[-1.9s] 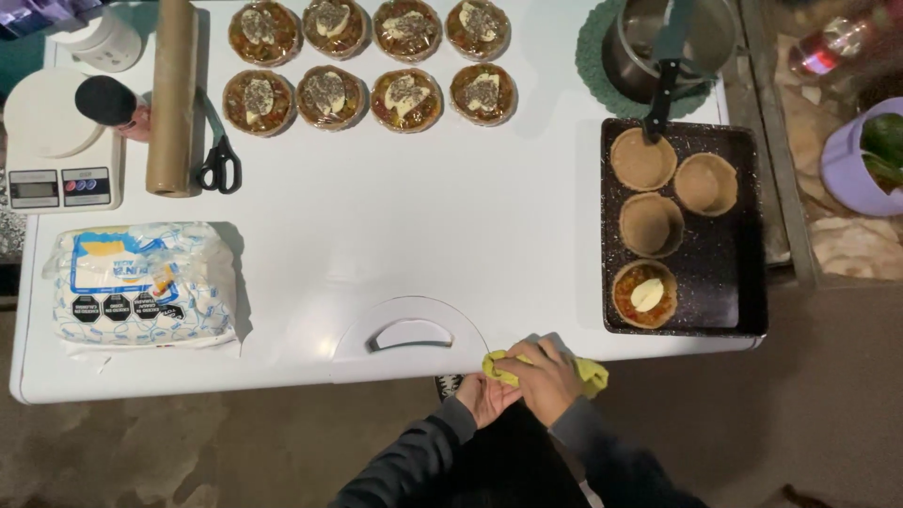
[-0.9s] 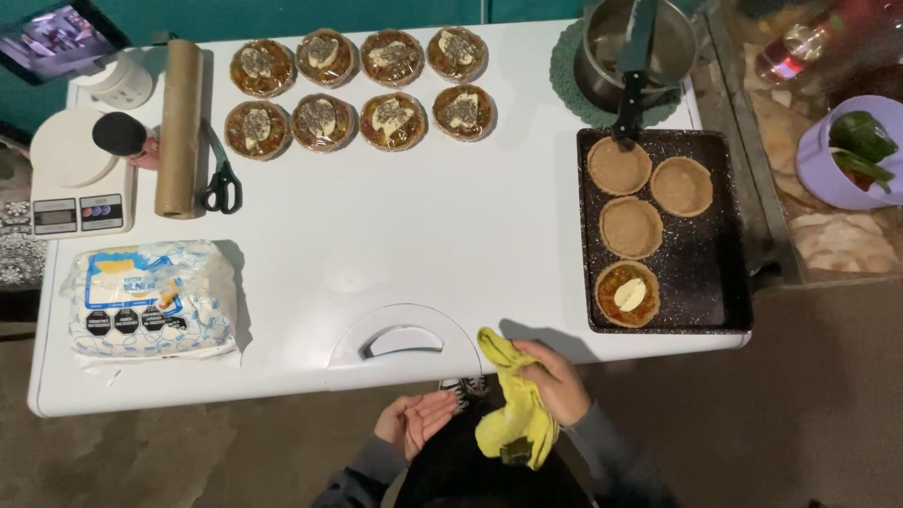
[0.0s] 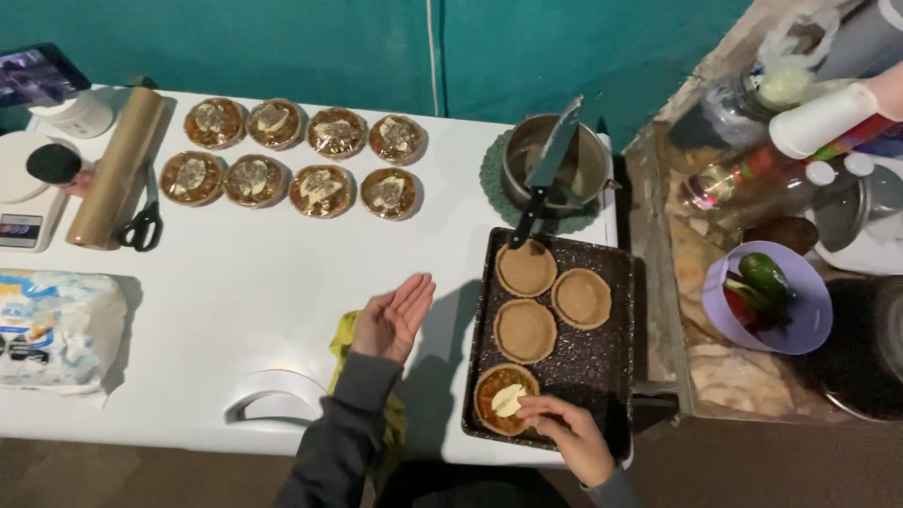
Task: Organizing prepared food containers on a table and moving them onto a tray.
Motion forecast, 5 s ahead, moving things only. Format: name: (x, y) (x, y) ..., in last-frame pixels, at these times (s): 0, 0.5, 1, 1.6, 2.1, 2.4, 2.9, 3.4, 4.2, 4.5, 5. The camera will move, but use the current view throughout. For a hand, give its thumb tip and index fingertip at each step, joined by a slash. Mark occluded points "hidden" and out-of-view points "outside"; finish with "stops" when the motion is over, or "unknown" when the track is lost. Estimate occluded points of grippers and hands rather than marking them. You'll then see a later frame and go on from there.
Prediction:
metal pot: (555, 165) (555, 165) (555, 165) (539, 165) (561, 168) (579, 219) (664, 347) outside outside outside outside
black-handled kitchen knife: (545, 174) (545, 174) (545, 174) (530, 177) (543, 180) (556, 231) (635, 363) outside outside outside outside
blue-handled utensil: hidden (564, 202) (564, 202) (555, 203) (566, 213) (582, 270) (658, 403) outside outside outside outside
left hand: (391, 291)/(419, 275) (514, 124)/(522, 135) (528, 134)/(542, 123) (486, 157)/(489, 151) (499, 143)/(503, 144) (521, 188)/(521, 182) (603, 322)/(607, 309) (879, 469)/(853, 436) outside outside outside
right hand: (534, 411)/(521, 397) (559, 349)/(544, 334) (598, 229)/(585, 224) (594, 180)/(591, 176) (609, 199)/(610, 190) (633, 261)/(632, 251) (737, 407)/(725, 388) outside outside outside outside

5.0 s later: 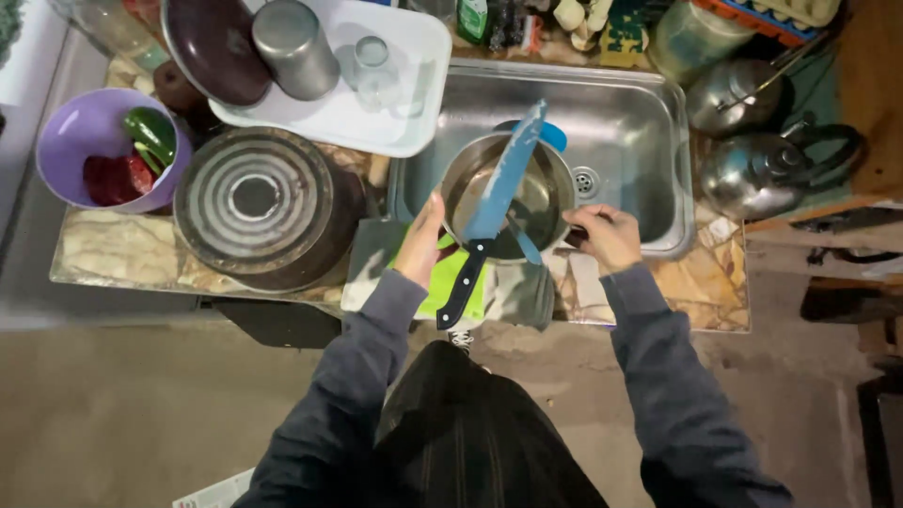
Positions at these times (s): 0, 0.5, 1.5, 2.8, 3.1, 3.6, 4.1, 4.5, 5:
metal pot: (506, 198) (508, 168) (486, 159) hidden hidden hidden hidden hidden hidden
black-handled kitchen knife: (490, 216) (499, 181) (481, 170) hidden hidden hidden hidden hidden hidden
blue-handled utensil: (525, 244) (524, 204) (502, 188) hidden hidden hidden hidden hidden hidden
left hand: (433, 196)/(442, 190) (455, 173)/(457, 168) (444, 200)/(437, 190) (166, 446)/(178, 428) (32, 443)/(48, 429) outside outside outside outside
right hand: (575, 211)/(577, 210) (556, 176)/(561, 174) (536, 175)/(539, 160) (110, 434)/(111, 433) outside outside outside outside outside

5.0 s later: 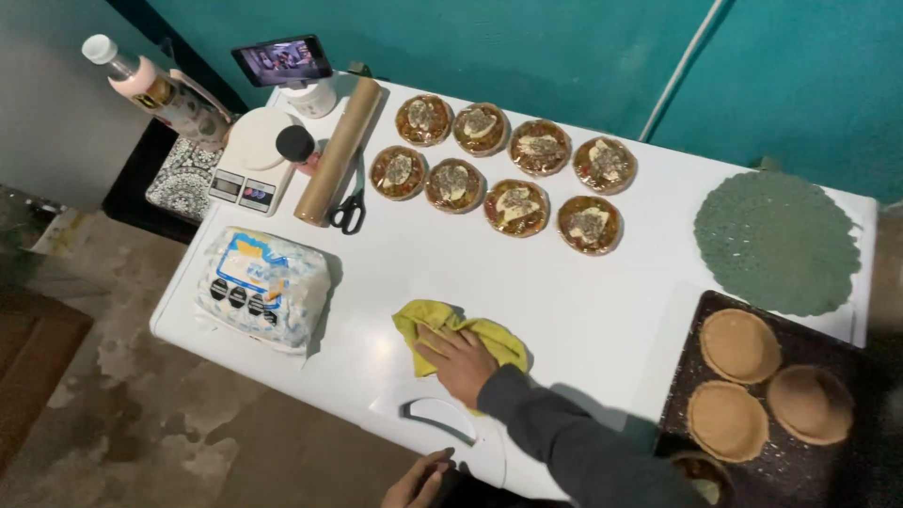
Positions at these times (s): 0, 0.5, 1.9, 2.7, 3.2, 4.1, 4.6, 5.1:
yellow cleaning cloth: (459, 343) (383, 324) (579, 394) stops
green crocheted trivet: (776, 243) (776, 243) (776, 243) (641, 290) (394, 353) stops
empty tart shell: (739, 346) (739, 346) (739, 346) (739, 346) (739, 346) (804, 394) (782, 380) (716, 411)
empty tart shell: (810, 404) (810, 404) (810, 404) (810, 404) (810, 404) (810, 404) (785, 387) (724, 418)
left hand: (434, 472)/(440, 455) (384, 449)/(393, 443) (515, 414)/(516, 393) (472, 391)/(487, 373) (331, 376)/(294, 351) (486, 370)/(484, 340) (498, 389)/(497, 360) (517, 397)/(521, 372)
right hand: (451, 358)/(430, 334) (386, 341)/(358, 329) (644, 352)/(656, 326) (651, 330)/(642, 284) (675, 360)/(671, 345) (851, 415)/(867, 428) (814, 400)/(819, 397) (763, 417)/(773, 405)

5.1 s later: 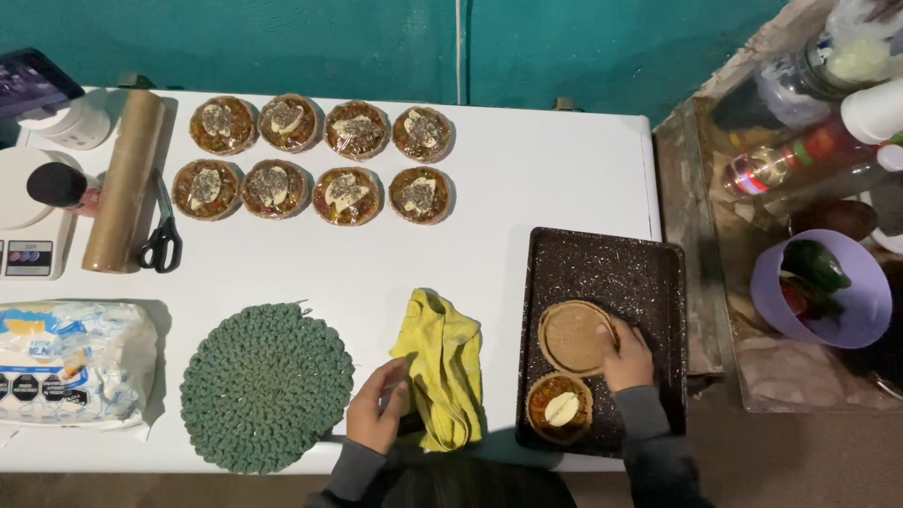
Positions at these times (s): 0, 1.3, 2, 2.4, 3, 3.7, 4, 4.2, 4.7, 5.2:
empty tart shell: (576, 336) (647, 416) (645, 412) (537, 380) (483, 370) (268, 359) (230, 299) (234, 276) (193, 262) (193, 262)
empty tart shell: (570, 344) (658, 412) (663, 412) (573, 379) (486, 383) hidden hidden hidden hidden hidden
unwrapped filled tart: (560, 408) (560, 408) (560, 408) (560, 408) (563, 410) (414, 330) (333, 297) (305, 278) (280, 268) (280, 268)
left hand: (401, 386)/(399, 361) (526, 398)/(516, 386) (552, 394)/(532, 355) (526, 377)/(521, 341) (467, 368)/(467, 337) (250, 374)/(260, 358) (209, 311)/(222, 307) (209, 283)/(221, 285) (206, 292)/(161, 296) (441, 386)/(449, 348)
right hand: (605, 328)/(612, 316) (656, 390)/(642, 371) (645, 381)/(630, 366) (609, 354)/(594, 351) (587, 375)/(576, 379) (444, 294)/(422, 300) (367, 277)/(349, 279) (336, 262)/(330, 264) (345, 269)/(351, 269) (630, 325)/(649, 315)

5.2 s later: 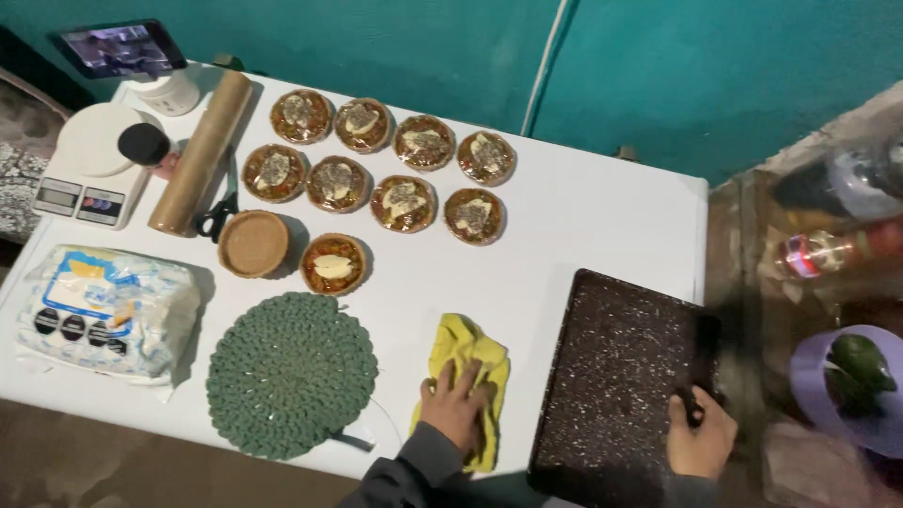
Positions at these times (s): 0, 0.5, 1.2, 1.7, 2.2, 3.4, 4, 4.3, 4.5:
yellow cleaning cloth: (464, 388) (405, 354) stops
black speckled baking tray: (626, 392) (618, 396) (573, 328) (571, 291) stops
plastic-wrapped tart: (485, 157) (485, 157) (485, 157) (485, 157) (479, 149) (539, 221) stops
plastic-wrapped tart: (474, 216) (474, 216) (474, 216) (474, 216) (468, 213) (523, 266) (534, 276) (526, 277) (526, 277)
left hand: (471, 417)/(486, 380) (532, 416)/(534, 379) (496, 343)/(500, 305) (491, 261)/(474, 199) (482, 217)/(462, 178) (521, 305)/(523, 221) (543, 303)/(516, 231) (436, 217)/(400, 151) (426, 225)/(390, 152)
right hand: (675, 395)/(696, 389) (692, 420)/(697, 417) (652, 339)/(656, 331) (555, 220)/(590, 174) (457, 171)/(494, 119) (548, 231)/(592, 202) (549, 227)/(591, 192) (459, 181)/(473, 117) (420, 169)/(433, 95)

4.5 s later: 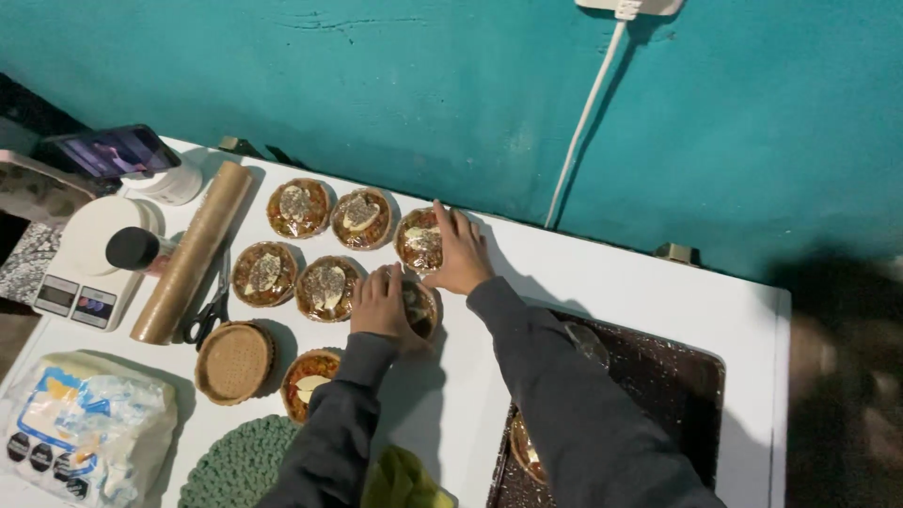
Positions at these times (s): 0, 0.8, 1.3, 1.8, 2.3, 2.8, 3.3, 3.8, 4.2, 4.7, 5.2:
plastic-wrapped tart: (425, 240) (523, 281) (649, 389) (652, 379) stops
plastic-wrapped tart: (406, 310) (440, 399) outside outside (650, 468) (640, 454) stops
plastic-wrapped tart: (361, 219) (361, 219) (361, 219) (361, 219) (361, 219) (361, 219) (364, 213) (376, 227) (535, 422) outside outside
plastic-wrapped tart: (329, 288) (329, 288) (329, 288) (329, 288) (329, 288) (329, 288) (340, 278) (348, 311) (440, 449) outside outside
left hand: (430, 346)/(391, 262) (449, 446)/(432, 347) outside/(506, 465) outside/(626, 473) outside/(678, 439) (429, 339)/(384, 288) (349, 310)/(321, 240) (364, 354)/(323, 274) (451, 500)/(415, 398) outside/(540, 486) outside/(543, 480)
right hand: (425, 281)/(439, 199) (498, 325)/(567, 241) (617, 418)/(706, 368) (659, 431)/(745, 404) (697, 490)/(771, 467) (495, 364)/(529, 308) (363, 259)/(376, 178) (360, 264)/(388, 187) (498, 471)/(567, 381) outside outside

